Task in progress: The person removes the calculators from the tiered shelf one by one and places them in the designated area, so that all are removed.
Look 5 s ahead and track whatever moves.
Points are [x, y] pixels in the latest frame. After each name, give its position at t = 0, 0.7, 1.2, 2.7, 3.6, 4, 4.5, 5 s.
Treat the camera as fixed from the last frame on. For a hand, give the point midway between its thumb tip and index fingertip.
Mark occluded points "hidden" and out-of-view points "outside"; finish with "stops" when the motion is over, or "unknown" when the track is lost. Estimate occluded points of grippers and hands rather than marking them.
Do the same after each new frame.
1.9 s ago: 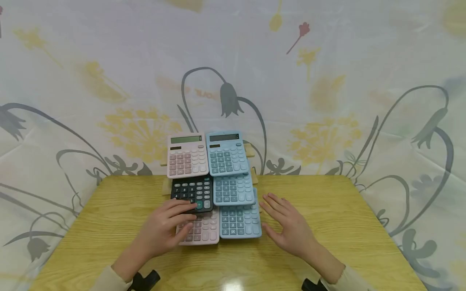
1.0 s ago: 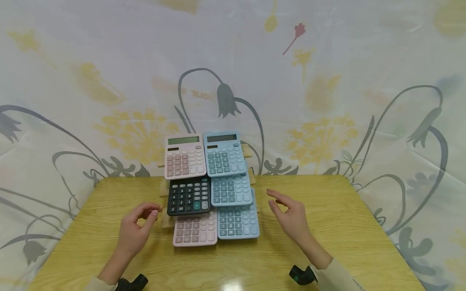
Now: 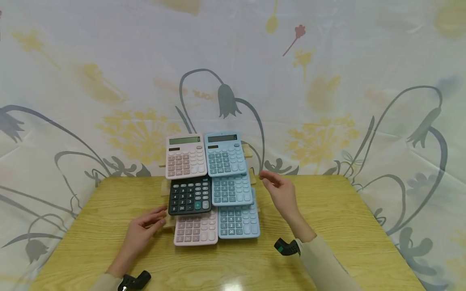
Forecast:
light blue calculator: [225, 154] [225, 154] [225, 154] [225, 154] [240, 157] [252, 159] [270, 161] [277, 170]
right hand: [263, 176] [254, 167] [251, 166] [246, 161] [261, 166] [273, 169] [291, 172] [297, 181]

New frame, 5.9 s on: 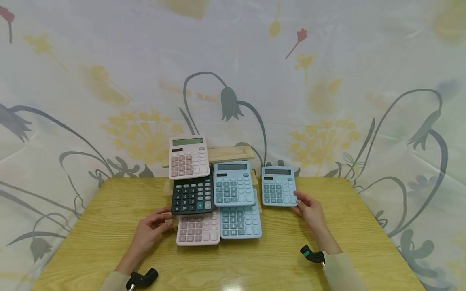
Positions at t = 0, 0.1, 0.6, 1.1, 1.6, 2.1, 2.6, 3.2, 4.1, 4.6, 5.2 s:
right hand: [298, 195] [298, 196] [296, 198] [295, 197] [294, 199] [292, 199] [290, 199] [290, 199] [295, 192] [283, 180] [260, 173]

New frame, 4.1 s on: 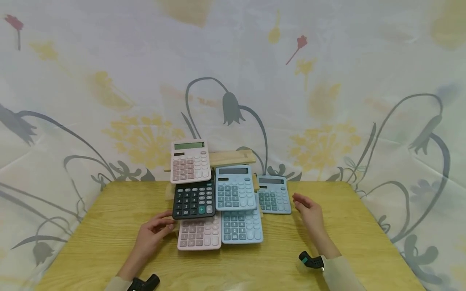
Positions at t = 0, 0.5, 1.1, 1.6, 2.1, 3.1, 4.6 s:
right hand: [296, 196] [284, 184] [262, 177] [244, 176] [228, 174] [212, 171] [213, 170]

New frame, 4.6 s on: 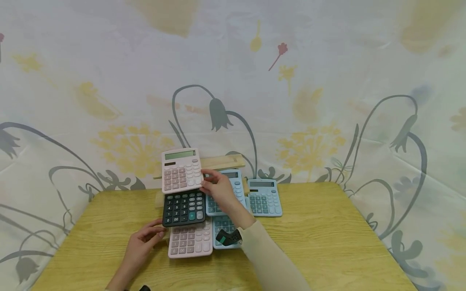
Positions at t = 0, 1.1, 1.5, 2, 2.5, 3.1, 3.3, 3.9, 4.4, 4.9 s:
pink calculator: [182, 171] [187, 173] [190, 175] [198, 175] [208, 177] [224, 175] [229, 174] [253, 173] [268, 174] [280, 180]
right hand: [203, 176] [209, 180] [213, 182] [220, 183] [230, 184] [246, 184] [251, 183] [274, 183] [288, 185] [300, 191]

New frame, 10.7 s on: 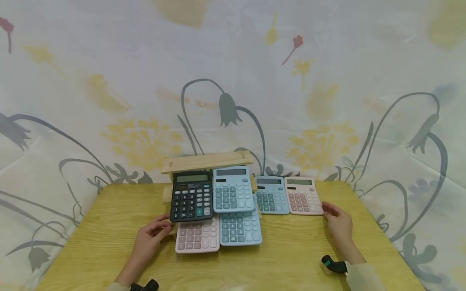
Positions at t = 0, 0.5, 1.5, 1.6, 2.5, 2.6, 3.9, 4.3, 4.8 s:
right hand: [326, 207] [321, 199] [282, 197] [279, 198] [258, 198] stops

